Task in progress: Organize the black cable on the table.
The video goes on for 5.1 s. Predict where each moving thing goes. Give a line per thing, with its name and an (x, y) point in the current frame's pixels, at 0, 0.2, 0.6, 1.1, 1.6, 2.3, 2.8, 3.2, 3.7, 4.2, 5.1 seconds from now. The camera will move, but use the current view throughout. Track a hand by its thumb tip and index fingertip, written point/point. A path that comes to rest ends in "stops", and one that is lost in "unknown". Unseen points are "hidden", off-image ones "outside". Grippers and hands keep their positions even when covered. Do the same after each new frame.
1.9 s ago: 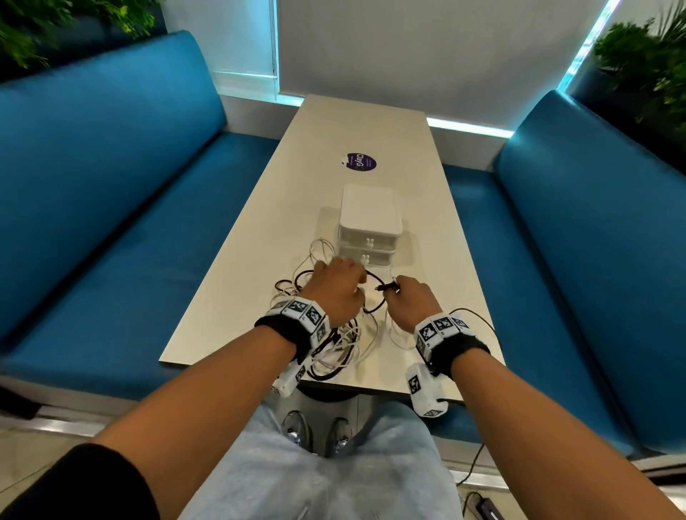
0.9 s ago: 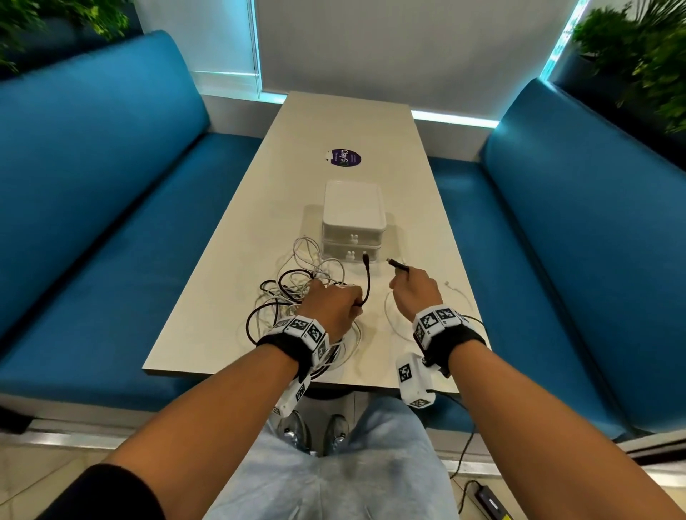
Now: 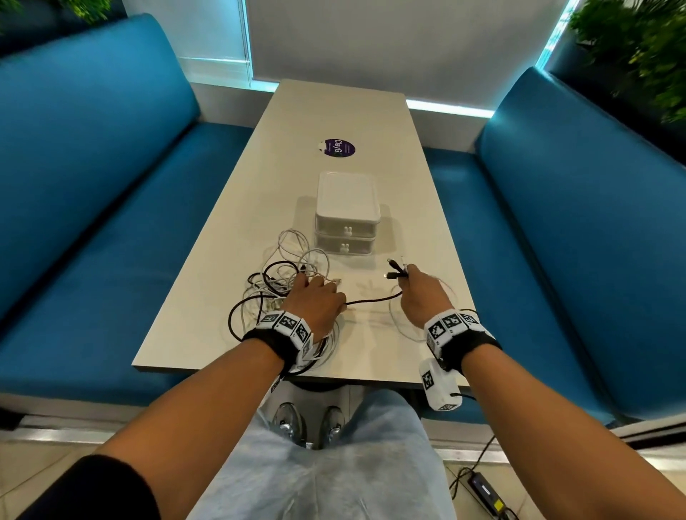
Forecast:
black cable: (371, 300) (364, 309) (349, 294) (368, 302) (366, 336) (365, 303) (371, 303) (373, 310) (358, 302) (368, 297) (358, 296)
tangled white cables: (287, 287) (288, 287) (288, 287) (271, 285) (245, 287) stops
left hand: (340, 303)/(339, 303) (339, 307)/(340, 307) (344, 307)/(341, 307) (328, 302)/(323, 297) (348, 307)/(334, 311) (345, 312)/(355, 302) (316, 305)/(331, 304) (335, 303)/(342, 309) (329, 296)/(328, 305) (340, 295)/(337, 303) (332, 297)/(323, 312)
right hand: (404, 279)/(405, 281) (373, 278)/(367, 285) (357, 297)/(364, 300) (425, 294)/(425, 291) (404, 289)/(406, 288) (368, 306)/(370, 307) (412, 298)/(416, 298) (398, 284)/(397, 289) (384, 303)/(386, 309) (408, 281)/(410, 281) (379, 282)/(371, 277)

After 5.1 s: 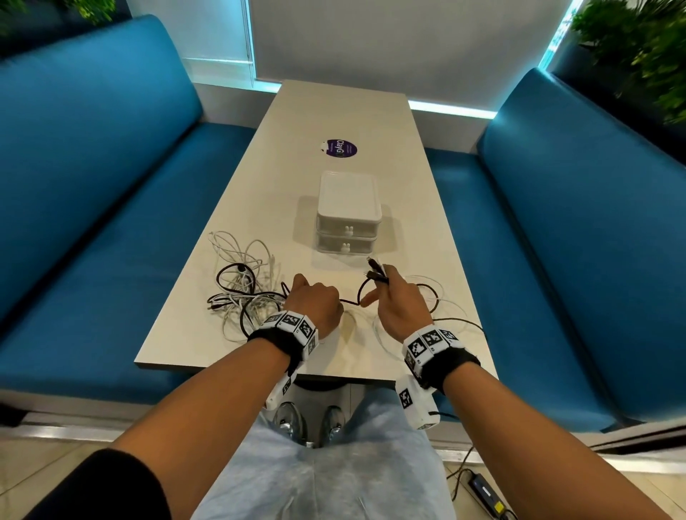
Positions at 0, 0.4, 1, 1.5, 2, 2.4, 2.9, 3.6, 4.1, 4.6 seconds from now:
black cable: (359, 296) (369, 302) (366, 302) (360, 305) (384, 306) (364, 302) (378, 305) (362, 306) (382, 305) (401, 296)
tangled white cables: (248, 283) (248, 283) (248, 283) (248, 283) (255, 291) (256, 292) (255, 289) (261, 293) (265, 289) (267, 288)
left hand: (333, 297)/(324, 311) (339, 295)/(346, 290) (346, 305)/(352, 297) (346, 304)/(338, 304) (342, 304)/(339, 306) (349, 306)/(345, 311) (336, 306)/(334, 308) (349, 307)/(341, 310) (341, 304)/(335, 307) (339, 309)/(332, 312)
right hand: (380, 282)/(372, 276) (403, 288)/(401, 285) (374, 286)/(365, 295) (372, 308)/(377, 306) (441, 310)/(437, 303) (369, 306)/(372, 297) (420, 307)/(417, 301) (362, 311)/(368, 313) (418, 304)/(416, 300) (354, 315)/(358, 311)

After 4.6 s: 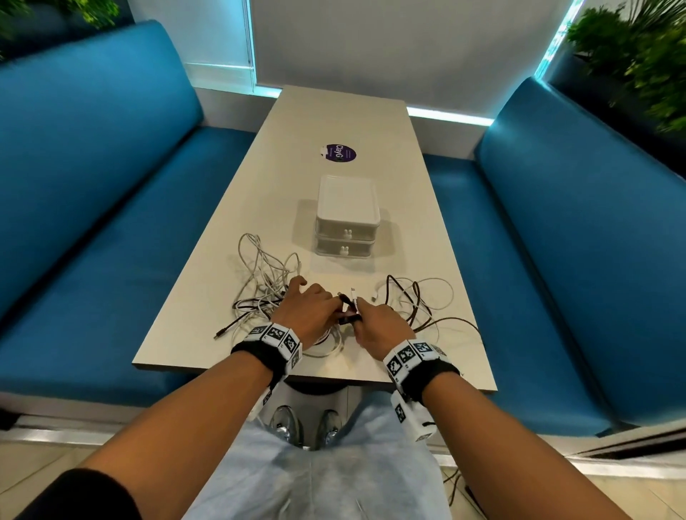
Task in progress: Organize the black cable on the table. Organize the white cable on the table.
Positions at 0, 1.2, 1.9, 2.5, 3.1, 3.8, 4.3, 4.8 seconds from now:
black cable: (399, 298) (384, 290) (433, 291) (454, 304) (453, 303) (444, 304) (436, 303) (443, 305)
tangled white cables: (266, 289) (267, 289) (265, 289) (263, 289) (263, 289) (287, 315) (290, 319) (294, 319)
left hand: (337, 311)/(330, 314) (340, 310)/(330, 313) (335, 312)/(327, 316) (349, 315)/(352, 261) (361, 324)/(356, 313) (271, 270)/(276, 264) (292, 309)/(291, 292) (286, 318)/(274, 313)
right hand: (353, 317)/(356, 314) (385, 304)/(390, 296) (434, 304)/(431, 296) (362, 308)/(363, 308) (363, 321)/(364, 324) (365, 302)/(360, 312) (323, 324)/(338, 323) (363, 321)/(375, 323)

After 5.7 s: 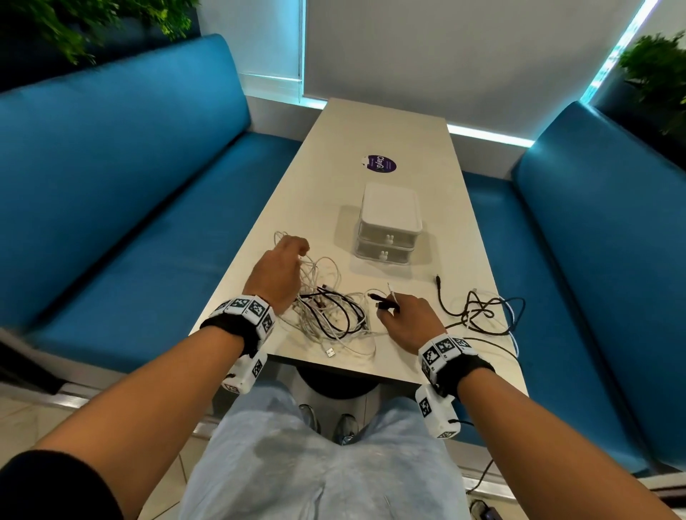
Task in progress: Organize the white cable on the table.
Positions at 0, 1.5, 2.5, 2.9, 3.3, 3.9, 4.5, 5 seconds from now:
black cable: (478, 313) (477, 313) (484, 318) (479, 314) (446, 296) (435, 296) (432, 294) (432, 300)
tangled white cables: (325, 307) (327, 301) (325, 295) (318, 289) (314, 289) (315, 290) (315, 290) (311, 286)
left hand: (290, 262)/(306, 250) (308, 306)/(325, 261) (387, 294)/(383, 293) (387, 295)/(375, 299) (382, 298)/(368, 306) (385, 306)/(369, 313) (385, 315)/(370, 318) (374, 313)/(364, 317)
right hand: (380, 310)/(381, 308) (358, 293)/(367, 292) (389, 283)/(386, 299) (413, 282)/(404, 296) (429, 289)/(433, 303) (418, 289)/(415, 303) (427, 291)/(413, 305) (436, 291)/(428, 302)

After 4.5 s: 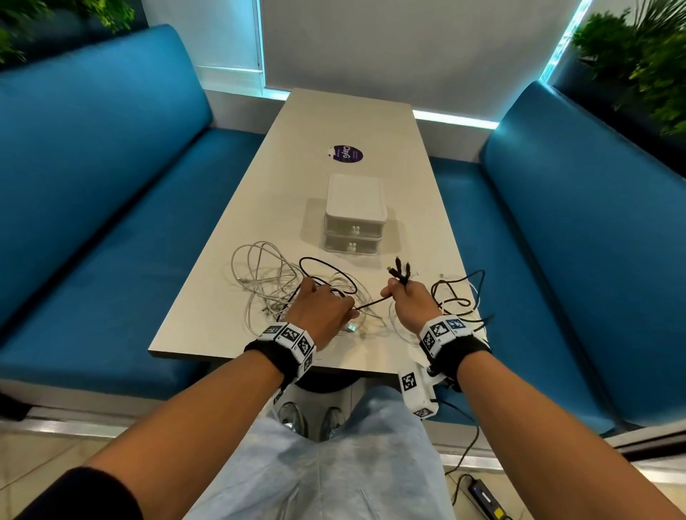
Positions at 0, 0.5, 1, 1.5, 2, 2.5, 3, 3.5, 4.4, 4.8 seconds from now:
black cable: (399, 283) (400, 289) (368, 282) (390, 291) (429, 297) (440, 291) (447, 302) (449, 297) (442, 295) (447, 304)
left hand: (354, 308)/(340, 312) (343, 307)/(333, 312) (356, 300)/(347, 303) (333, 299)/(327, 306) (348, 301)/(337, 306) (346, 303)/(343, 314) (348, 303)/(345, 309) (338, 306)/(338, 306) (351, 310)/(341, 308) (358, 313)/(350, 308)
right hand: (394, 280)/(381, 295) (403, 280)/(396, 291) (363, 286)/(363, 294) (392, 296)/(393, 297) (367, 304)/(369, 295) (406, 301)/(409, 305) (368, 301)/(373, 298) (394, 296)/(395, 283) (413, 301)/(412, 292) (367, 311)/(373, 306)

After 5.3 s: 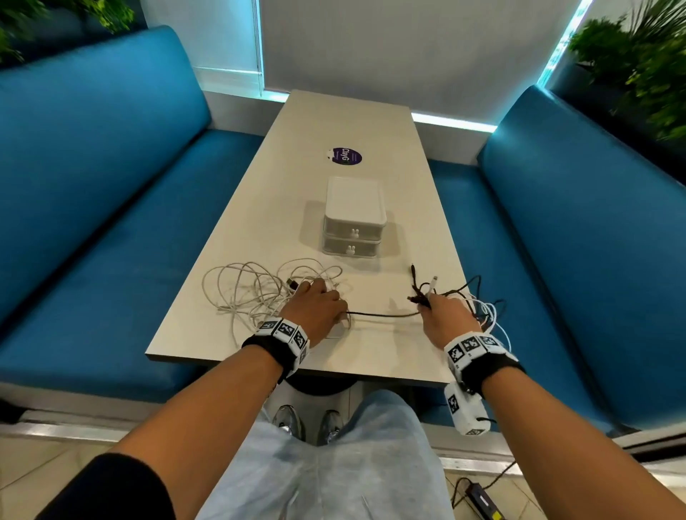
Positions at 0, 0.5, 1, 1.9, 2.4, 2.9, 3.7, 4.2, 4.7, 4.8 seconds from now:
black cable: (431, 300) (445, 304) (441, 297) (445, 299) (446, 300) stops
tangled white cables: (264, 296) (267, 298) (265, 298) (273, 297) (274, 299) (279, 302) stops
left hand: (344, 311)/(340, 309) (358, 314)/(351, 311) (351, 311)/(350, 311) (356, 313)/(357, 306) (350, 308)/(355, 300) (344, 307)/(349, 299) (356, 296)/(345, 295) (338, 286)/(336, 290) (345, 297)/(341, 292) (343, 296)/(343, 292)
right hand: (422, 305)/(428, 309) (373, 312)/(379, 313) (422, 308)/(426, 309) (404, 313)/(404, 322) (407, 309)/(406, 318) (409, 309)/(409, 317) (407, 307)/(406, 315) (401, 312)/(404, 319) (405, 314)/(410, 321) (404, 315)/(409, 322)

